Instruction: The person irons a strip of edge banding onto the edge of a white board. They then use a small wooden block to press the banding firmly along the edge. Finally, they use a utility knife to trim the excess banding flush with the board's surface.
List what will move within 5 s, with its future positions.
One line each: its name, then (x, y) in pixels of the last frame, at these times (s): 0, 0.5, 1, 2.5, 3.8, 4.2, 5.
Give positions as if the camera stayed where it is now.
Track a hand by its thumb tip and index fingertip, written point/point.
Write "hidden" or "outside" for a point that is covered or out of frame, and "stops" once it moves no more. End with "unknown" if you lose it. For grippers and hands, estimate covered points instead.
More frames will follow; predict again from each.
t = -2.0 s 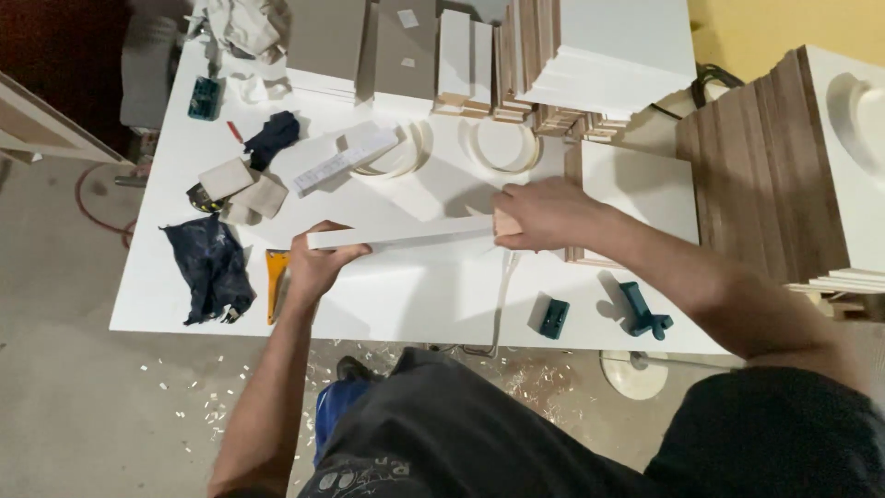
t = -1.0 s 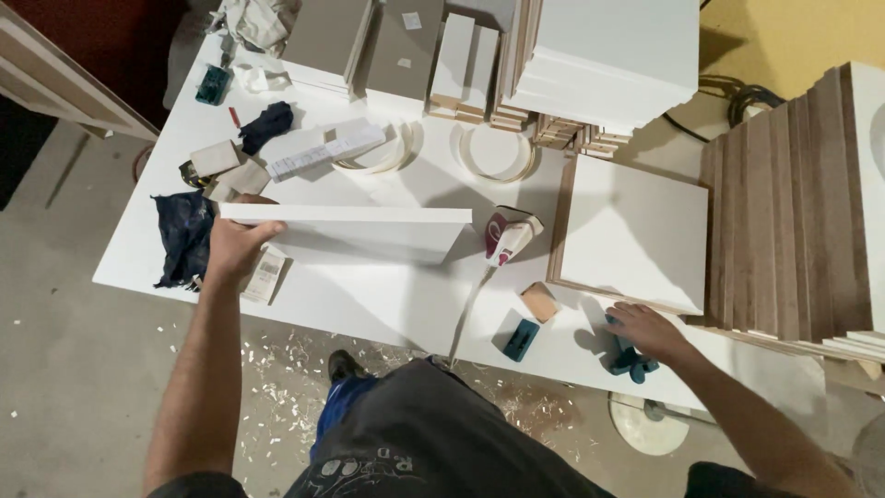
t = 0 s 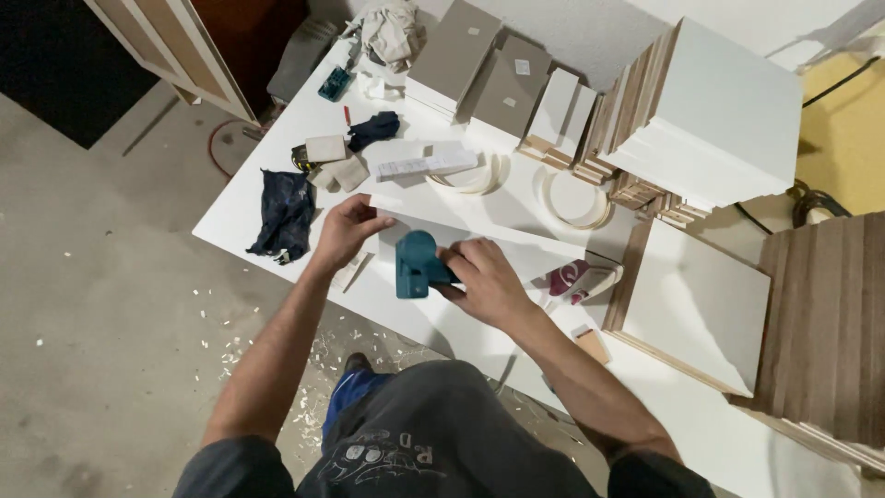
white board with corner holes: (463, 238) (485, 250) (485, 249) (488, 243) (484, 252) (478, 255) (443, 233)
teal end cutter with handle and knob: (420, 264) (375, 216) (386, 203) (296, 256) (559, 218) (564, 241) (577, 247)
left hand: (392, 225)/(382, 206) (393, 223)/(386, 206) (389, 226)/(381, 216) (264, 255)/(287, 228) (601, 191)/(575, 194) (606, 228)/(583, 224) (548, 254)/(548, 232)
right hand: (432, 283)/(441, 258) (395, 245)/(396, 216) (405, 233)/(415, 202) (401, 237)/(414, 189) (541, 260)/(550, 255) (538, 259)/(547, 259) (613, 219)/(583, 222)

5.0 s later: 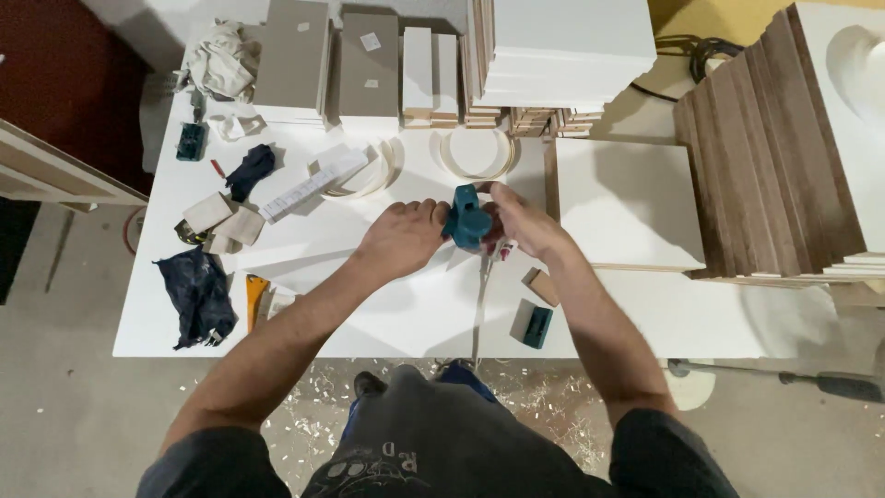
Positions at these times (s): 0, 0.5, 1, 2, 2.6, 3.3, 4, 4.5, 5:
white board with corner holes: (332, 263) (338, 258) (342, 264) (363, 267) (391, 336) (377, 296) (383, 303) stops
teal end cutter with handle and knob: (466, 219) (473, 227) (605, 327) stops
small teal rectangular edge trimmer: (536, 326) (536, 326) (536, 326) (536, 326) (536, 326) (536, 326) (319, 419) (303, 394) (352, 394)
left hand: (446, 235)/(439, 213) (453, 249)/(456, 196) (447, 251)/(448, 196) (276, 301)/(267, 284) (318, 383)/(321, 372) (404, 360)/(425, 326) (400, 358)/(420, 329) (397, 357)/(418, 330) (401, 359)/(421, 341)
right hand: (483, 180)/(469, 187) (457, 207)/(458, 197) (606, 324)/(612, 315) (380, 419)/(380, 400) (399, 398)/(397, 395) (528, 346)/(531, 358) (329, 421)/(343, 417) (309, 397)/(323, 394) (362, 390)/(374, 392)

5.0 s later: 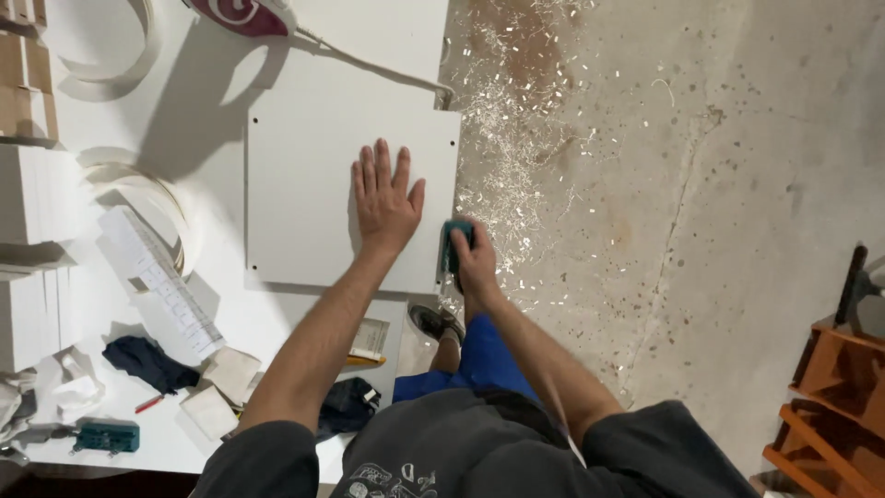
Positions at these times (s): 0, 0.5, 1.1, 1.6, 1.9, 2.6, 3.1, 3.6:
small wooden block: outside outside outside (482, 80) (504, 261) (407, 384) (409, 382) (419, 355)
small teal rectangular edge trimmer: (456, 245) (504, 12) (431, 28) stops
piece of sandpaper: (369, 339) (369, 339) (369, 339) (369, 339) (369, 339) (379, 350) (395, 374) (409, 347)
left hand: (425, 180)/(405, 149) (424, 180)/(416, 151) (424, 172)/(416, 143) (417, 181)/(413, 154) (379, 221)/(371, 212) (362, 337)/(365, 328) (408, 384)/(408, 362) (419, 360)/(414, 344)
right hand: (454, 233)/(459, 219) outside outside (461, 91)/(475, 54) (505, 253)/(503, 258) (414, 389)/(392, 368) (408, 391)/(397, 370) (419, 373)/(398, 352)

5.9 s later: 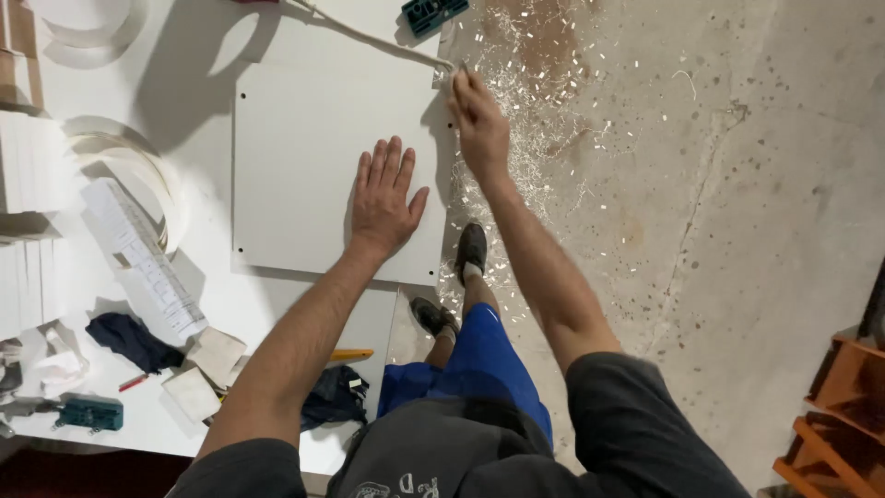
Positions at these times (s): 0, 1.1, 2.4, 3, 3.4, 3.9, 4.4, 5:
small wooden block: (458, 86) (364, 316) (364, 316) (364, 316) (364, 316) (364, 316) (364, 316) (344, 321)
yellow scraper knife: (348, 356) hidden (431, 259) (446, 154) (495, 124) (558, 226) (459, 289) (347, 360)
piece of sandpaper: (455, 80) (382, 314) stops
left hand: (427, 187)/(411, 149) (408, 184)/(398, 153) (407, 183)/(400, 154) (406, 182)/(400, 152) (409, 178)/(401, 150) (581, 207)/(570, 202) (503, 243)/(494, 231) (297, 271)/(292, 273)
right hand: (452, 115)/(452, 90) (330, 344)/(324, 337) (433, 263)/(424, 266) (449, 151)/(442, 157) (496, 126)/(487, 127) (565, 245)/(552, 237) (384, 372)/(392, 366) (348, 324)/(342, 310)

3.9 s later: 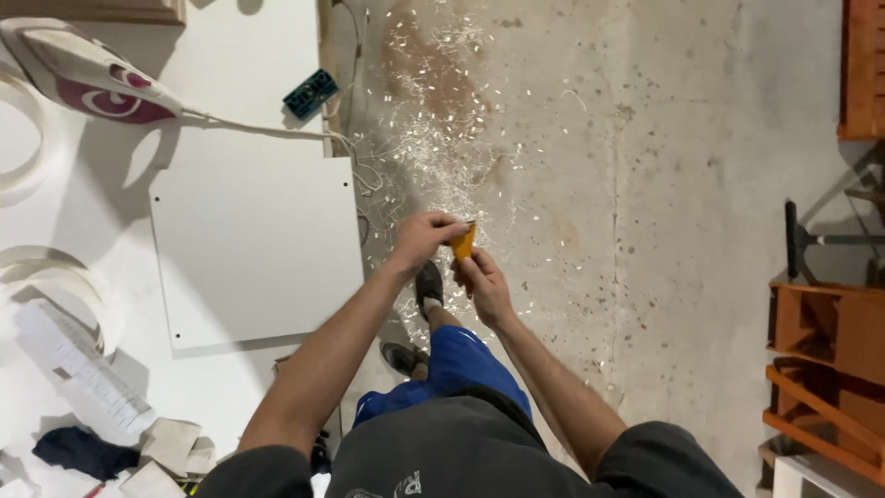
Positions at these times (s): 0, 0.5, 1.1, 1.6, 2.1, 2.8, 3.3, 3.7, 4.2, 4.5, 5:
small wooden block: (306, 366) (306, 366) (289, 374) (371, 318) (351, 166) (368, 297) (365, 307) (357, 279) (347, 301) (345, 152) (352, 312)
yellow scraper knife: (463, 246) (390, 322) (302, 414) stops
piece of sandpaper: (319, 359) (319, 359) (319, 359) (371, 307) (351, 162) (360, 249) (366, 307) (360, 303) (351, 297) (352, 302) (353, 308)
left hand: (469, 226)/(462, 224) (410, 271)/(403, 263) (229, 337)/(226, 340) (319, 225)/(308, 200) (330, 222)/(314, 197) (326, 219)/(311, 194) (322, 218)/(309, 192) (319, 220)/(308, 195) stops
right hand: (464, 260)/(454, 256) (335, 414)/(342, 407) (297, 379)/(288, 367) (372, 332)/(374, 309) (355, 186)/(355, 168) (379, 286)/(359, 270) (375, 310)/(365, 291) (352, 269)/(362, 253) (350, 298)/(344, 282) (346, 175)/(353, 156) (359, 312)/(352, 296)

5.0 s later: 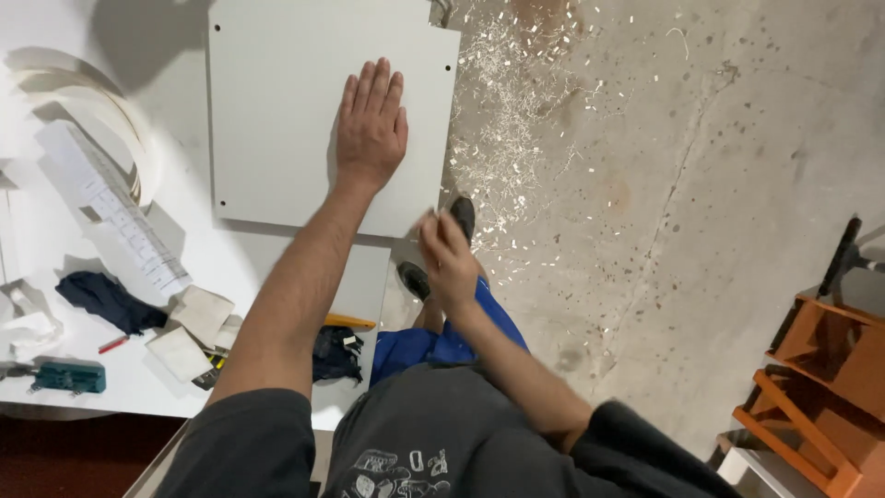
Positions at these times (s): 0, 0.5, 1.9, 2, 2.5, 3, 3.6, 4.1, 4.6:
white board with corner holes: (329, 118) (329, 118) (329, 118) (329, 118) (329, 118) (329, 118) (334, 131) (293, 89) (392, 169)
small wooden block: (426, 228) (441, 150) (350, 284) stops
piece of sandpaper: (422, 224) hidden (374, 284) stops
left hand: (406, 110)/(401, 72) (403, 112)/(400, 76) (379, 103)/(368, 75) (379, 104)/(369, 76) (378, 105)/(367, 76) (378, 108)/(368, 79) (260, 110)/(209, 95) (123, 109)/(133, 96) (235, 251)/(217, 190)
right hand: (429, 230)/(428, 211) (448, 158)/(437, 143) (424, 158)/(409, 119) (426, 235)/(407, 202) (420, 232)/(429, 203) (438, 119)/(446, 106) (437, 149)/(438, 158) (458, 167)/(484, 139) (562, 184)/(582, 142)

